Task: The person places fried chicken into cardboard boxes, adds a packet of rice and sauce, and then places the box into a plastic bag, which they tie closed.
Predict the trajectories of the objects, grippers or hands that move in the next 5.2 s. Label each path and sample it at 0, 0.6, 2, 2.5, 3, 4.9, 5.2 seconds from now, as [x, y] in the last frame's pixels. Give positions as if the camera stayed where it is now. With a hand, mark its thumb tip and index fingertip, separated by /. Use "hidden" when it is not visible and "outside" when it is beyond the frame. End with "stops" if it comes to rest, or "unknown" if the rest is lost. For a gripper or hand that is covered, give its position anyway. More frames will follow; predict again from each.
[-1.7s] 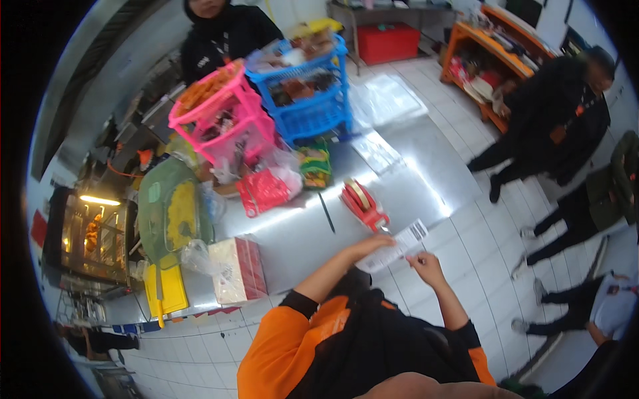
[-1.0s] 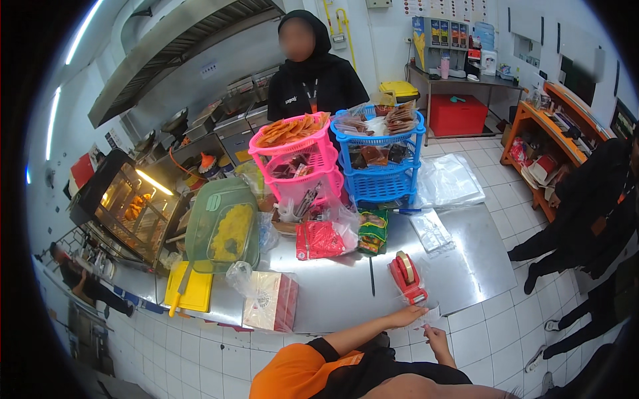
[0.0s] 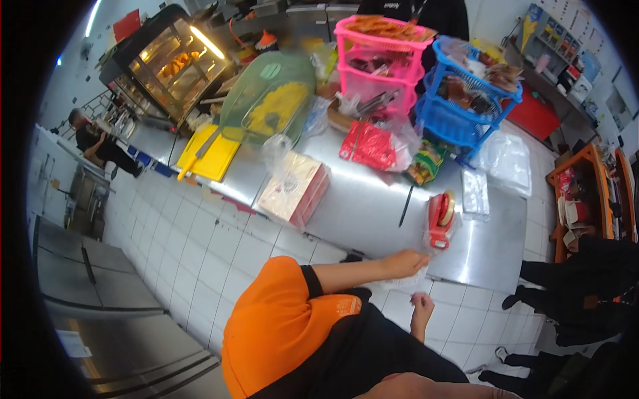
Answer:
white paper receipt: [404, 280] [275, 210] stops
clear bag of red packets: [373, 146] [373, 146] [373, 146] [373, 146] [373, 146] [321, 143] [314, 150]
left hand: [424, 260]/[422, 261] [263, 192]/[264, 180] [308, 184]/[310, 181] [295, 202]/[294, 186] [293, 170]/[289, 154] [333, 163]/[337, 162] [323, 172]/[312, 172]
right hand: [414, 291]/[411, 295] [306, 215]/[310, 217] [308, 192]/[315, 181] [298, 186]/[303, 181] [300, 175]/[304, 166] [389, 128]/[394, 121] [376, 103]/[381, 96]

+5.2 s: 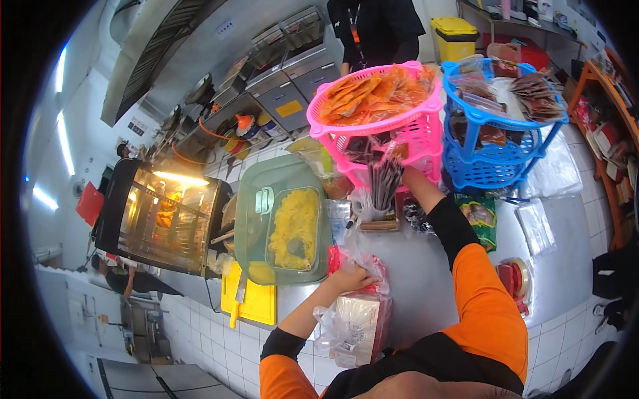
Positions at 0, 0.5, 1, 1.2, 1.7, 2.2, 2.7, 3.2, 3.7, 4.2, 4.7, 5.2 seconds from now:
clear bag of red packets: [358, 267] [352, 267] [360, 263] [353, 267] [337, 283] [330, 292] [329, 290] [354, 279] [447, 222] [414, 184] [397, 172] [387, 176]
left hand: [377, 279]/[364, 279] [370, 280]/[372, 270] [362, 285]/[368, 270] [352, 275]/[358, 269] [360, 268]/[359, 258] [342, 272]/[339, 274] [332, 266]/[324, 265] [358, 265]/[351, 260] [344, 253]/[348, 237] [361, 248]/[363, 225] [359, 255]/[363, 234] [359, 251]/[360, 230]
right hand: [396, 164]/[397, 152] [413, 179]/[416, 165] [378, 263]/[373, 256] [379, 261]/[375, 257] [349, 261]/[346, 262] [352, 266]/[347, 260] [342, 270]/[342, 262] [362, 277]/[359, 258] [461, 231]/[473, 216] [420, 197]/[409, 185] [392, 192]/[385, 180] [408, 202]/[407, 179]

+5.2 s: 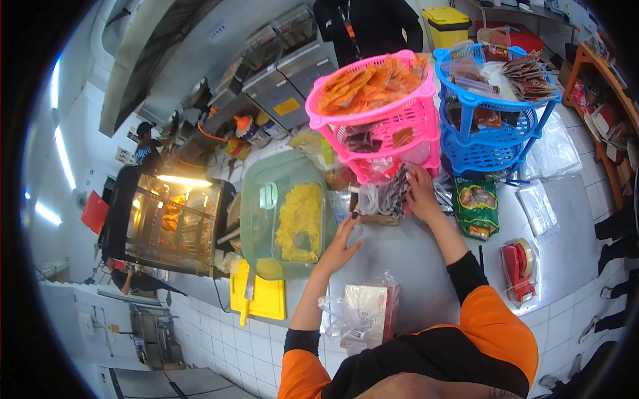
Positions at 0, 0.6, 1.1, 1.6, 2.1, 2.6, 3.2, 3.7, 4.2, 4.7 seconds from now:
clear bag of black plastic spoons: [442, 196] [442, 196] [442, 196] [442, 196] [442, 196] [442, 196] [410, 208] [470, 175] [440, 203] [397, 171]
left hand: [363, 240]/[362, 219] [351, 310]/[349, 291] [367, 306]/[364, 307] [368, 298]/[369, 291] [358, 303]/[354, 292] [428, 275]/[437, 246] [385, 226]/[382, 211] [381, 210]/[379, 175] [399, 206]/[385, 176] [396, 202]/[385, 181]
right hand: [407, 189]/[405, 167] [390, 305]/[385, 282] [473, 299]/[495, 287] [482, 239]/[481, 226] [483, 173]/[485, 173] [496, 168]/[495, 160] [424, 217]/[423, 202] [438, 186]/[440, 179] [376, 186]/[382, 174] [379, 183]/[392, 167]

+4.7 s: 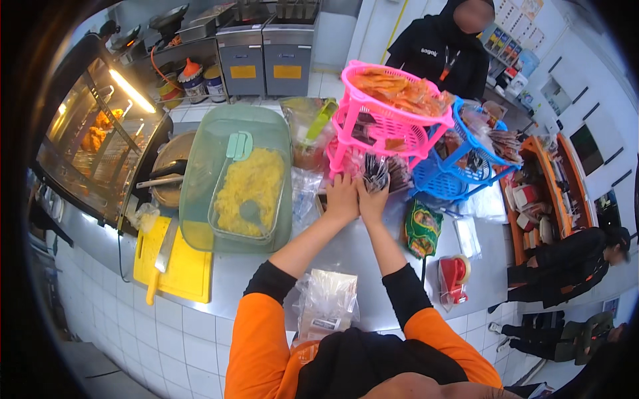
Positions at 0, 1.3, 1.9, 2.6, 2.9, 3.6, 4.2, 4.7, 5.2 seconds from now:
clear bag of black plastic spoons: [375, 172] [379, 173] [395, 184] stops
green printed pouch: [422, 228] [422, 228] [419, 226] [444, 223] [447, 210] [415, 179] [382, 135] [383, 135] [398, 135]
small cardboard holder with straws: [336, 204] [347, 207] [340, 210] [370, 210] stops
left hand: [359, 200]/[355, 177] [367, 210]/[362, 170] [357, 216]/[343, 172] [368, 220]/[364, 179] [373, 231]/[389, 210] [380, 151]/[377, 140] [378, 145]/[378, 116] [375, 145]/[380, 121] [318, 228]/[307, 192]
right hand: [357, 177]/[372, 167] [351, 188]/[366, 155] [419, 239]/[423, 222] [458, 222]/[456, 213] [458, 209]/[460, 204] [433, 174]/[436, 173] [396, 134]/[403, 122] [421, 194]/[420, 186] [429, 213]/[429, 207]

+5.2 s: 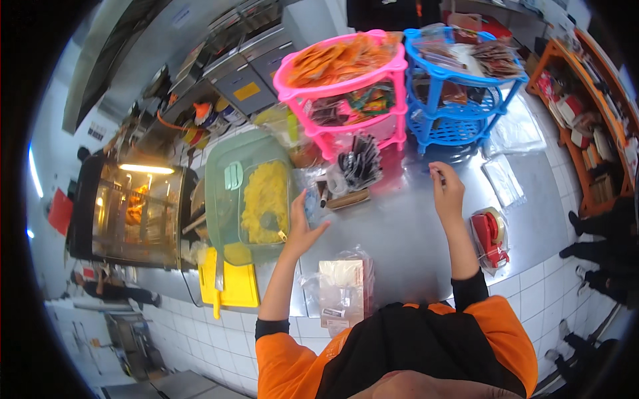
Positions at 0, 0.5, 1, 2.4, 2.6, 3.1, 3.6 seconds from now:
small cardboard holder with straws: [344, 194] [346, 187] [350, 185] [354, 182] [377, 171] [354, 184] [354, 184]
clear bluish plastic packet: [313, 202] [313, 202] [322, 189] [330, 212] [368, 203] [460, 147] [460, 143]
left hand: [327, 220]/[305, 190] [350, 196]/[332, 166] [319, 189]/[318, 181] [314, 197]/[322, 190] [347, 180]/[353, 174] [439, 189]/[436, 171] [342, 266]/[343, 249]
right hand: [436, 172]/[433, 164] [350, 169]/[343, 159] [357, 220]/[350, 206] [371, 153]/[367, 145] [389, 160]/[388, 147] [450, 156]/[456, 151] [450, 156]/[471, 155]

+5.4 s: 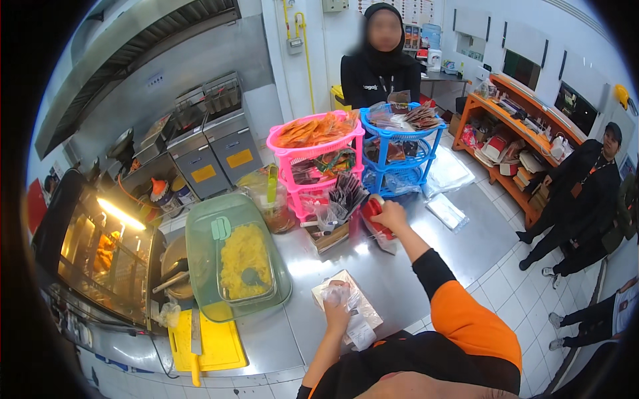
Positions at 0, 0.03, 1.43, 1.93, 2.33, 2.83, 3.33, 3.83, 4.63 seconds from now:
white paper receipt: [360, 334] [360, 334] [360, 334] [360, 334] [360, 333] [388, 338] [481, 387] [521, 344] [554, 207]
cardboard meal box in clear plastic bag: [347, 304] [347, 305] [346, 302] [349, 304] [349, 304] [362, 308] [490, 359] [529, 322] [553, 198]
black wrapped straw: hidden hidden [403, 227] [328, 210] [325, 224] hidden hidden hidden hidden
left hand: [349, 285]/[346, 287] [349, 285]/[346, 288] [353, 284]/[351, 287] [359, 284]/[357, 288] [351, 282]/[353, 286] [385, 287]/[381, 300] [491, 376]/[501, 373] [526, 326]/[533, 320] [493, 228]/[487, 231]
right hand: [375, 218]/[385, 210] [372, 219]/[383, 211] [409, 241]/[409, 235] [337, 206]/[339, 201] [340, 230]/[336, 215] [389, 320]/[386, 309] [474, 368]/[483, 351] [515, 325]/[516, 316] [561, 191]/[557, 201]

